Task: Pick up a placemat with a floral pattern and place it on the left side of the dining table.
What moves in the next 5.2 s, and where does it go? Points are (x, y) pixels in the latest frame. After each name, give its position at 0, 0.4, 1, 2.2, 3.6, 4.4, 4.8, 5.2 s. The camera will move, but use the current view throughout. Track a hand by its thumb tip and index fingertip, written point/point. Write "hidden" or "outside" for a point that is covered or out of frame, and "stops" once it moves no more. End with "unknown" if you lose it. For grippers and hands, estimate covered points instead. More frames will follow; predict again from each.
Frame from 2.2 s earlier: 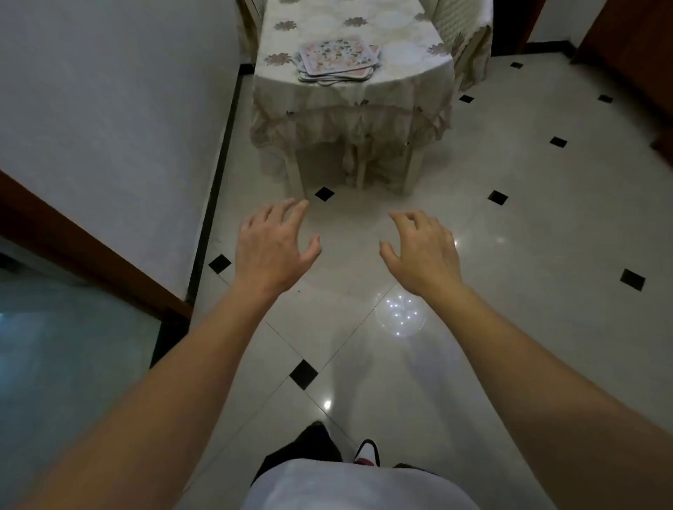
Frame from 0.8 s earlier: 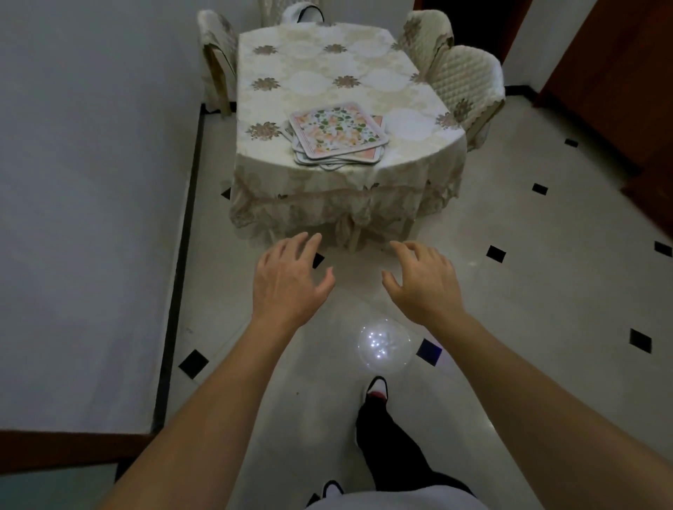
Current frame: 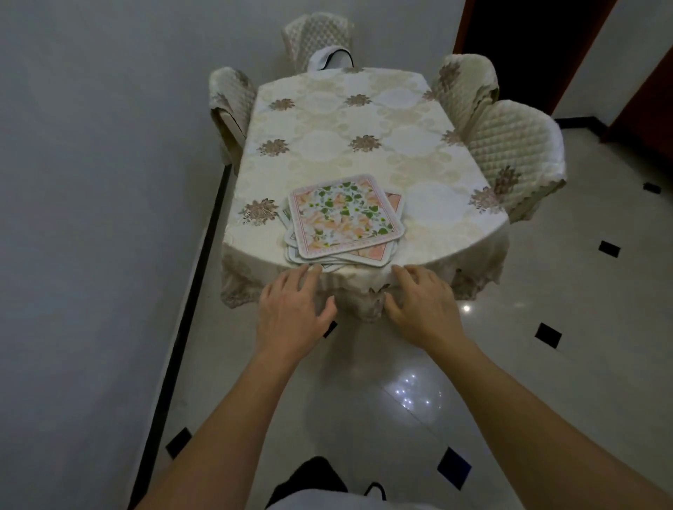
white floral placemat with green leaves: (345, 216) (345, 216) (345, 216) (344, 206) (224, 202) (95, 208) (98, 186) (113, 149)
left hand: (329, 300)/(314, 269) (328, 237)/(317, 222) (313, 190)/(300, 182) (303, 206)/(303, 205) (163, 224)/(170, 225) (23, 227)/(35, 230) (35, 195)/(43, 196) (59, 146)/(65, 147)
right hand: (388, 297)/(397, 272) (382, 242)/(391, 223) (379, 197)/(388, 185) (381, 194)/(382, 197) (253, 170)/(256, 178) (136, 179)/(140, 183) (139, 162)/(146, 169) (155, 137)/(159, 144)

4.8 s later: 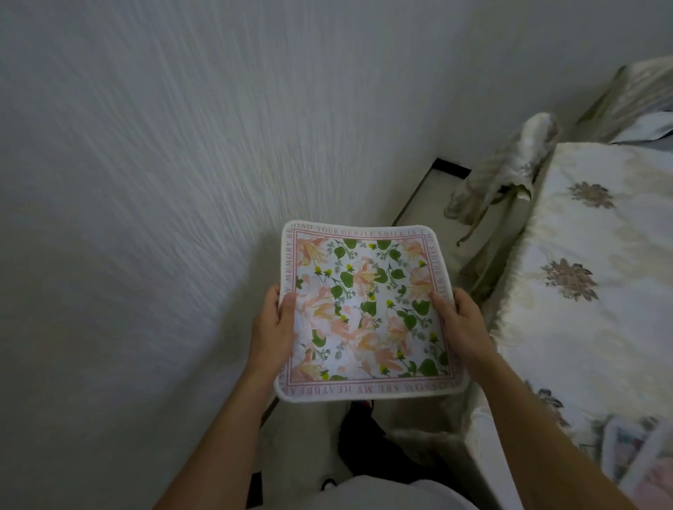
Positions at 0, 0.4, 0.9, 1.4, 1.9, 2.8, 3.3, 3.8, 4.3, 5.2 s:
white floral placemat with green leaves: (367, 309) (395, 229) (443, 166) (476, 116) (486, 83) (611, 78) (656, 145) (620, 189) (604, 204) (600, 207)
left hand: (292, 293)/(300, 298) (338, 203)/(344, 208) (393, 141)/(396, 148) (435, 94)/(435, 101) (452, 60)/(451, 68) (596, 52)/(594, 55) (668, 117)/(663, 123) (629, 163)/(634, 166) (608, 176)/(612, 179) (604, 180)/(611, 181)
right hand: (435, 293)/(432, 297) (451, 231)/(447, 237) (496, 170)/(493, 176) (525, 124)/(523, 130) (527, 93)/(528, 96) (648, 102)/(641, 106) (666, 178)/(665, 179) (623, 217)/(617, 224) (605, 230)/(599, 237) (588, 230)/(602, 246)

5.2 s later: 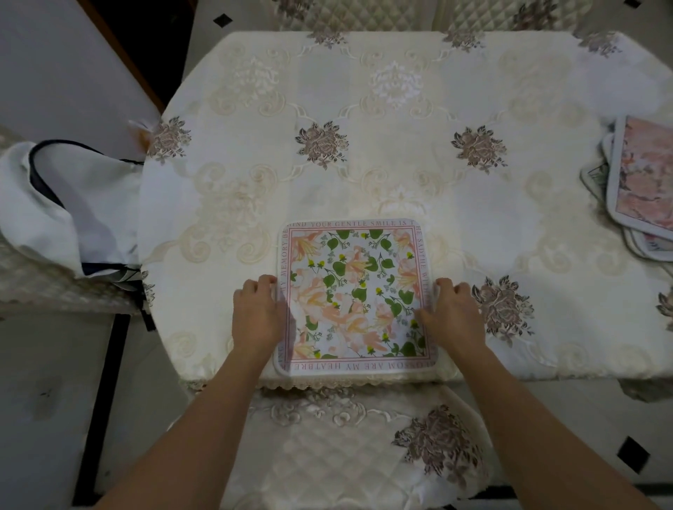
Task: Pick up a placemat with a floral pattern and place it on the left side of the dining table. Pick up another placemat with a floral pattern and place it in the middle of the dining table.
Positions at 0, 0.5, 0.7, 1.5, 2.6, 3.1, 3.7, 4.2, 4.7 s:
white floral placemat with green leaves: (354, 295) (451, 255) stops
left hand: (282, 297)/(274, 286) (337, 297)/(327, 261) (330, 298)/(322, 264) (331, 271)/(312, 223) (657, 435)/(662, 375) outside outside outside outside
right hand: (420, 307)/(438, 287) (367, 300)/(382, 264) (386, 298)/(403, 264) (366, 267)/(375, 221) outside outside outside outside outside

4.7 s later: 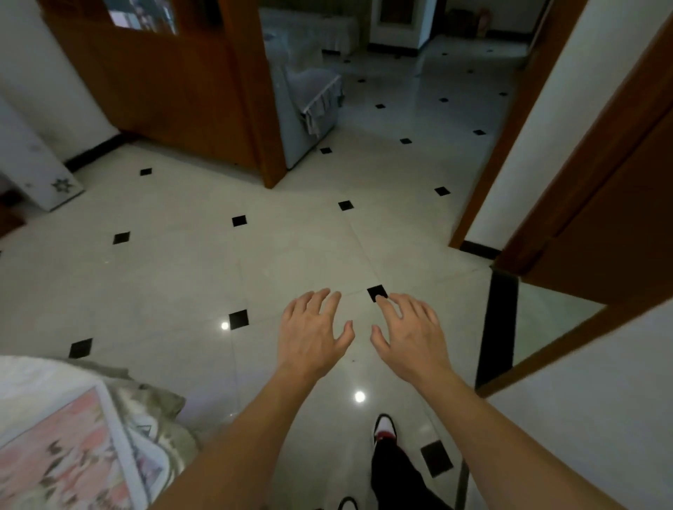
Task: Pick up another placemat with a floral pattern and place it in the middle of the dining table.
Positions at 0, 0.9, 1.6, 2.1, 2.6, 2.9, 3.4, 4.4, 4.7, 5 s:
pink rose placemat: (58, 463) (58, 463) (58, 463) (58, 463) (58, 463) (41, 505) (45, 497) outside outside outside
left hand: (348, 323)/(332, 298) (210, 260)/(185, 259) outside outside outside outside outside outside outside (136, 496)/(137, 489)
right hand: (377, 329)/(384, 306) (236, 244)/(228, 235) (35, 277)/(24, 269) outside outside outside outside outside outside outside

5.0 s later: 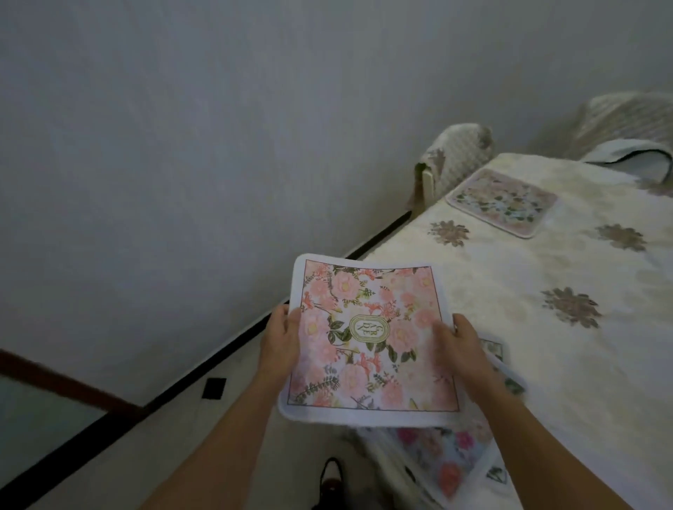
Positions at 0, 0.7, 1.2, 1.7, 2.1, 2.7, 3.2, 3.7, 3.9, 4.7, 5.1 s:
pink rose placemat: (369, 336) (241, 319) (210, 239) (236, 208) (284, 173) (336, 155) (377, 131) (432, 151) (449, 176) (442, 241) (439, 245)
left hand: (295, 310)/(301, 320) (164, 320)/(172, 327) (157, 229)/(162, 239) (197, 195)/(200, 202) (254, 161)/(255, 166) (316, 142)/(316, 149) (365, 118)/(364, 124) (437, 129)/(435, 132) (461, 152)/(459, 158) (471, 231)/(468, 231) (464, 233)/(463, 232)
right hand: (437, 322)/(435, 328) (301, 287)/(304, 293) (270, 227)/(272, 236) (292, 206)/(293, 213) (329, 177)/(329, 183) (376, 165)/(375, 172) (413, 148)/(411, 154) (456, 191)/(449, 196) (463, 220)/(455, 223) (424, 281)/(419, 271) (414, 280)/(410, 274)

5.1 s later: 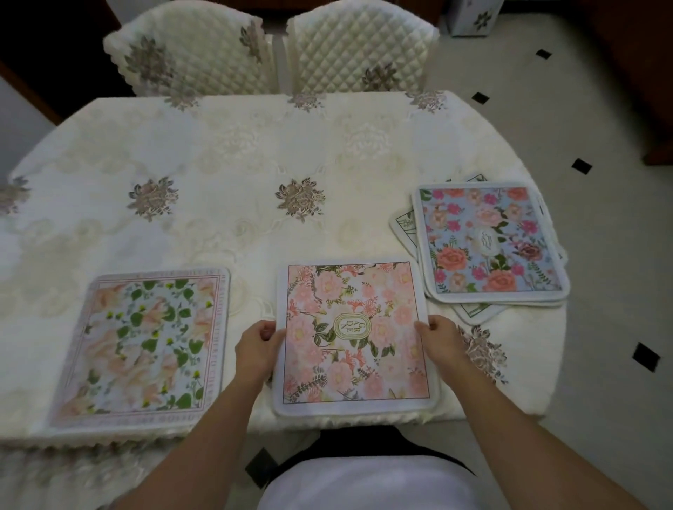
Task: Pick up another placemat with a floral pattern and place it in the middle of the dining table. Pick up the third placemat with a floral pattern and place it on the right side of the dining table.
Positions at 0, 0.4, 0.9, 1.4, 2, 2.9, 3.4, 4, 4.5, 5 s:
left hand: (285, 330)/(282, 334) (281, 332)/(277, 333) (283, 334)/(269, 324) (335, 333)/(328, 299) (331, 316)/(320, 282) (415, 258)/(402, 219) (604, 350)/(603, 308) outside outside outside
right hand: (419, 323)/(417, 333) (416, 327)/(424, 322) (417, 329)/(427, 315) (360, 335)/(367, 300) (377, 307)/(381, 278) (450, 260)/(458, 233) (660, 398)/outside outside outside outside

